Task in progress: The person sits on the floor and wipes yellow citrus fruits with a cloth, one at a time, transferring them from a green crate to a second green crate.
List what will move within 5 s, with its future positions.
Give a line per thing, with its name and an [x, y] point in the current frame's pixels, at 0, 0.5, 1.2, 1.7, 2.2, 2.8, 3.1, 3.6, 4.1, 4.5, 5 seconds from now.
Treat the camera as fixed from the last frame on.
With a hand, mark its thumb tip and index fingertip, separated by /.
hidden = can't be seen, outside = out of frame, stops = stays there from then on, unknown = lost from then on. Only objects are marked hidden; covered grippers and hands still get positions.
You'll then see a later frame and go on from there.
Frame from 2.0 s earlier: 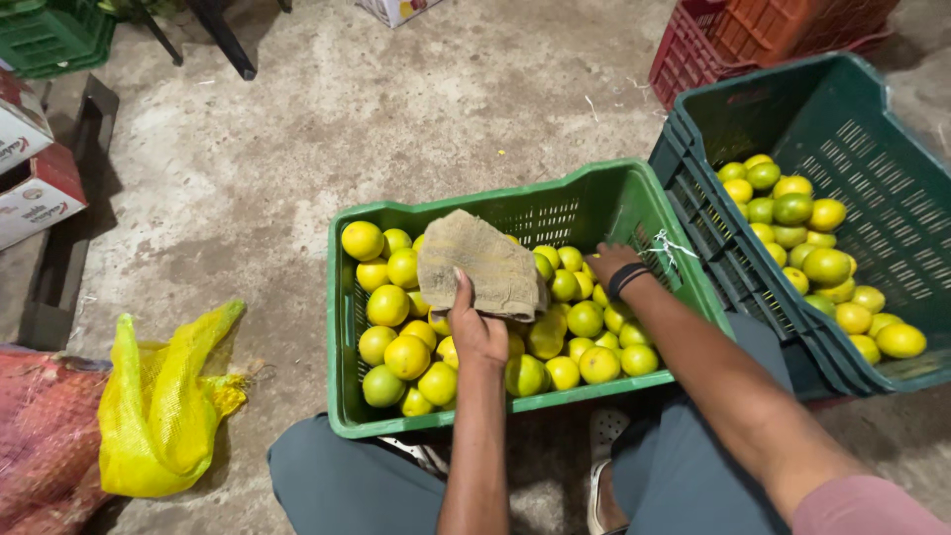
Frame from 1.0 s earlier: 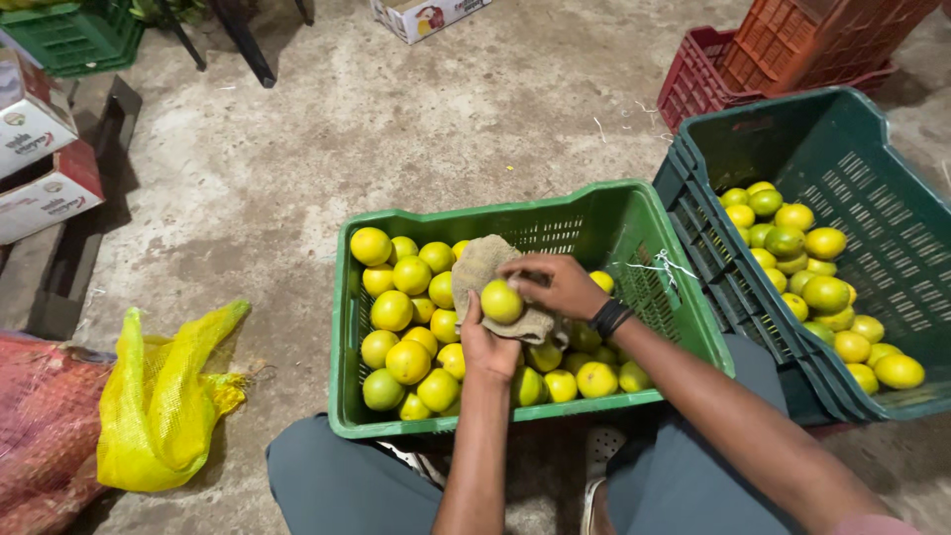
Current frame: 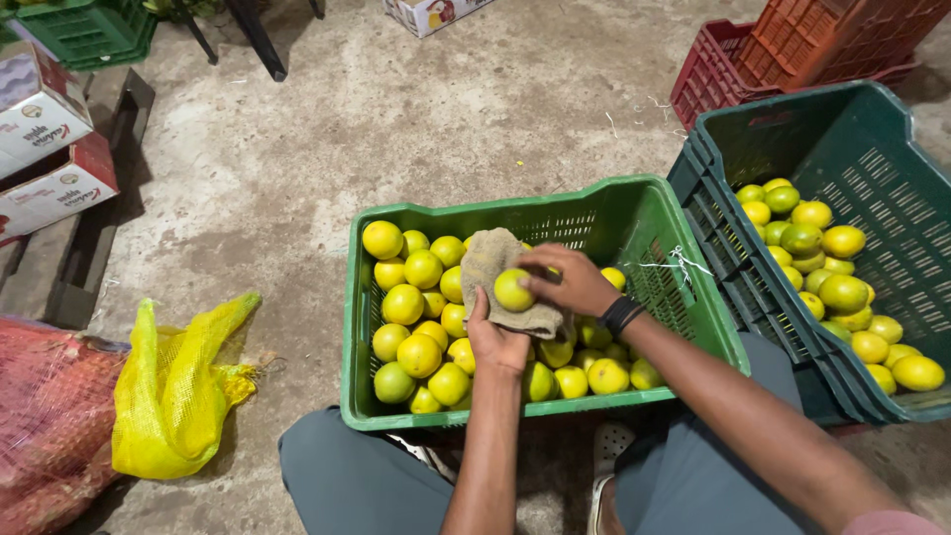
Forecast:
yellow citrus fruit: [514, 290] [516, 289] [523, 267] [524, 265] [524, 264] [521, 272] [517, 279] [521, 280] stops
right hand: [524, 286]/[517, 261] [523, 296]/[514, 257] [530, 293]/[525, 249] [528, 295]/[521, 240] [526, 292]/[520, 244] [530, 295]/[521, 247] [531, 275]/[525, 241] [531, 272]/[525, 245] [528, 292]/[514, 253] [526, 309]/[509, 267] [527, 305]/[512, 267]

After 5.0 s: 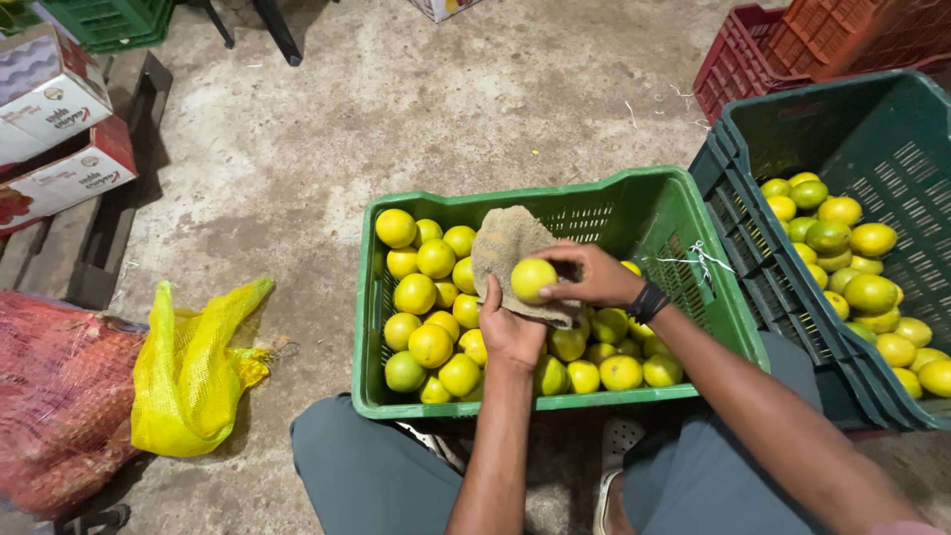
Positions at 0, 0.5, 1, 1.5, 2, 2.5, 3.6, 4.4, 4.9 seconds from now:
beige wiping cloth: [520, 263] [532, 271] stops
yellow citrus fruit: [533, 279] [557, 247] [554, 259] [553, 258] [550, 264] [552, 260] [539, 265] [548, 251] [557, 247]
right hand: [539, 299]/[524, 260] [552, 271]/[555, 222] [535, 275]/[554, 234] [544, 279]/[545, 236] [556, 283]/[546, 240] [556, 284]/[545, 237] [552, 272]/[540, 239] [546, 275]/[544, 222] [545, 267]/[567, 232]

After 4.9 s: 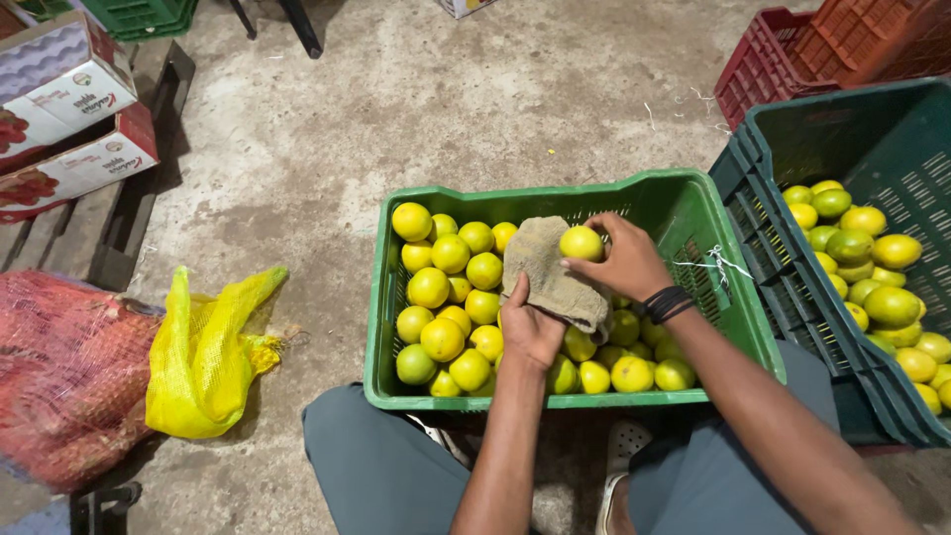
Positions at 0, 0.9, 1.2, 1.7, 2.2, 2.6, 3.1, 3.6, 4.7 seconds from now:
beige wiping cloth: [553, 273] [545, 266] [538, 264] [537, 266] [534, 268] [535, 271] [537, 274] [536, 265] [530, 259]
yellow citrus fruit: [581, 245] [874, 195] [862, 272] stops
green-yellow citrus fruit: hidden hidden hidden hidden [596, 206] [547, 284] [556, 281] [548, 277] [538, 280]
left hand: [520, 273]/[544, 254] [505, 275]/[530, 253] [497, 273]/[518, 251] [497, 276]/[518, 253] [507, 272]/[520, 254] [513, 272]/[533, 256] [514, 276]/[528, 256] [510, 272]/[530, 251] [502, 270]/[525, 249]
right hand: [566, 266]/[589, 230] [774, 169]/[771, 169] [611, 271]/[618, 234] [585, 284]/[576, 258] [588, 234]/[612, 189] [555, 286]/[543, 260] [554, 300]/[541, 257] [553, 298]/[546, 255] [548, 294]/[537, 252]

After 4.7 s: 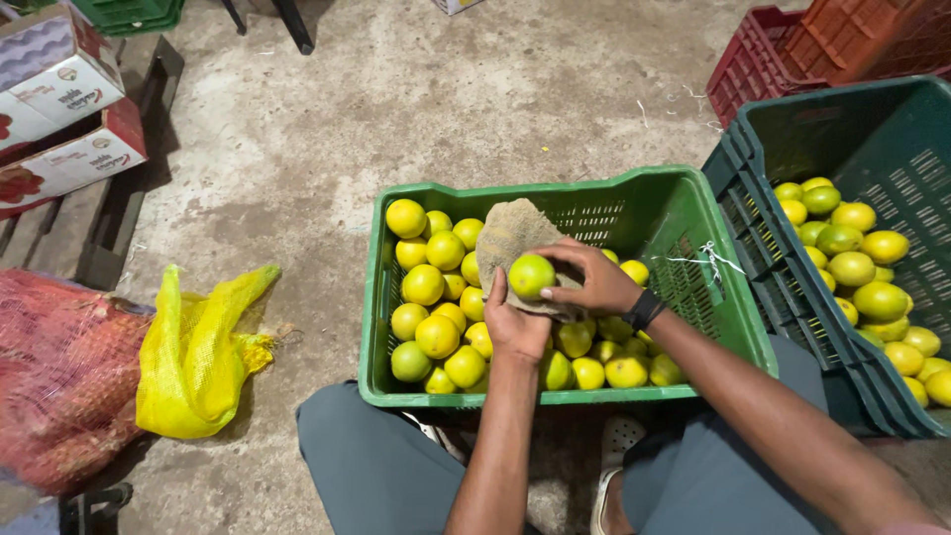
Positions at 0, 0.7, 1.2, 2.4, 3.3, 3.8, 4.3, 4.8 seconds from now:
beige wiping cloth: [525, 256] [530, 264] [535, 262] [537, 262] [536, 266] [534, 268] [546, 275] [549, 276]
green-yellow citrus fruit: [532, 276] [543, 251] [551, 249] [555, 249] [554, 246] [548, 281] [560, 272] [568, 273]
left hand: [496, 267]/[519, 246] [498, 270]/[520, 246] [504, 267]/[529, 245] [504, 268]/[532, 244] [502, 269]/[529, 245] [505, 272]/[534, 252] [519, 270]/[548, 251] [522, 269]/[547, 250]
right hand: [542, 290]/[531, 249] [558, 246]/[560, 222] [550, 276]/[551, 216] [559, 276]/[555, 226] [557, 259]/[557, 215] [560, 302]/[544, 257] [556, 300]/[549, 255] [568, 295]/[561, 249]

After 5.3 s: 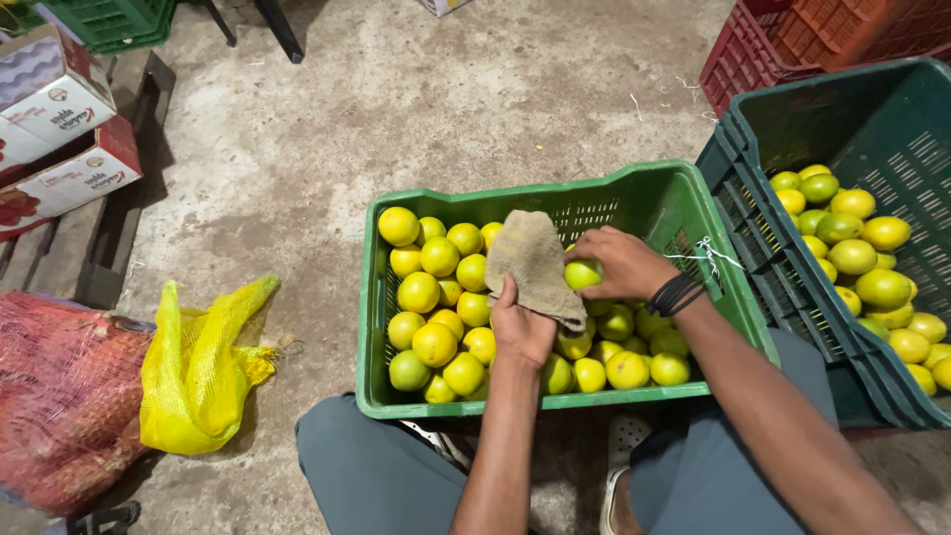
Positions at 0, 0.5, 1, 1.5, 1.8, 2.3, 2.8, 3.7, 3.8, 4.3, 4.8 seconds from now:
beige wiping cloth: [532, 269] [554, 271] [558, 278] [532, 267] stops
green-yellow citrus fruit: [582, 275] [540, 259] [551, 252] [548, 275] [550, 274] [553, 270] [553, 265] [552, 272] [548, 275] stops
left hand: [504, 271]/[531, 251] [514, 268]/[544, 248] [522, 270]/[553, 253] [501, 270]/[529, 247] stops
right hand: [581, 292]/[566, 256] [551, 282]/[541, 227] [560, 279]/[555, 226] [548, 298]/[534, 250] [555, 284]/[543, 241] [570, 288]/[554, 233] [558, 285]/[545, 241] [553, 294]/[539, 248] [551, 302]/[535, 254] stops

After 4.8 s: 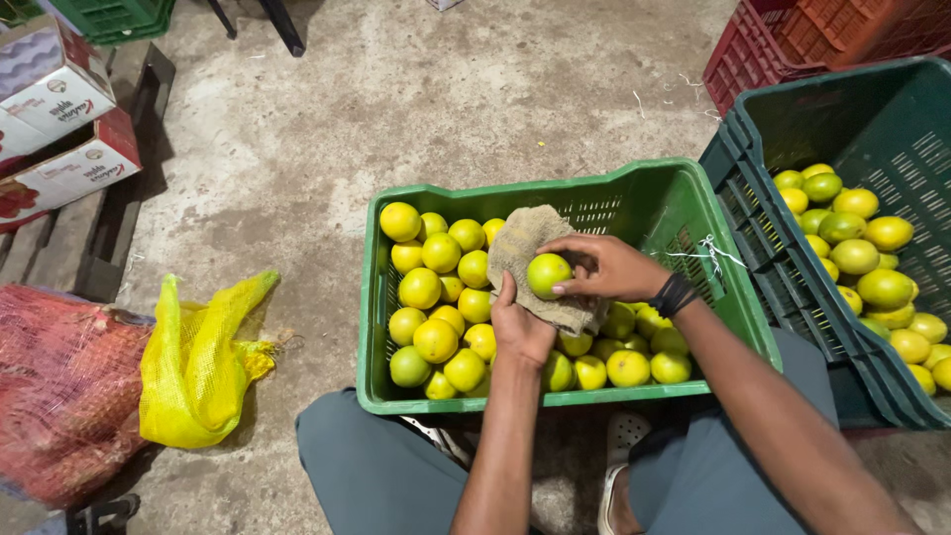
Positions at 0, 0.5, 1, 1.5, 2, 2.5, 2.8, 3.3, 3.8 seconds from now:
green-yellow citrus fruit: [548, 275] [544, 276] [547, 273] [542, 272] [750, 151] hidden hidden hidden hidden
yellow-green citrus fruit: hidden hidden hidden hidden [598, 294] [598, 294] [598, 286] [543, 269] [549, 256]
left hand: [505, 270]/[536, 249] [502, 270]/[536, 247] [506, 272]/[533, 250] [503, 272]/[530, 251] [498, 272]/[524, 248] [483, 277]/[505, 252] [481, 277]/[503, 252] [500, 271]/[527, 246] [499, 274]/[526, 247]
right hand: [560, 294]/[544, 254] [555, 287]/[546, 249] [550, 298]/[530, 250] [548, 292]/[531, 248] [748, 154]/[780, 135] [602, 264]/[603, 235] [598, 300]/[595, 266] [554, 288]/[541, 245] [558, 279]/[550, 235]

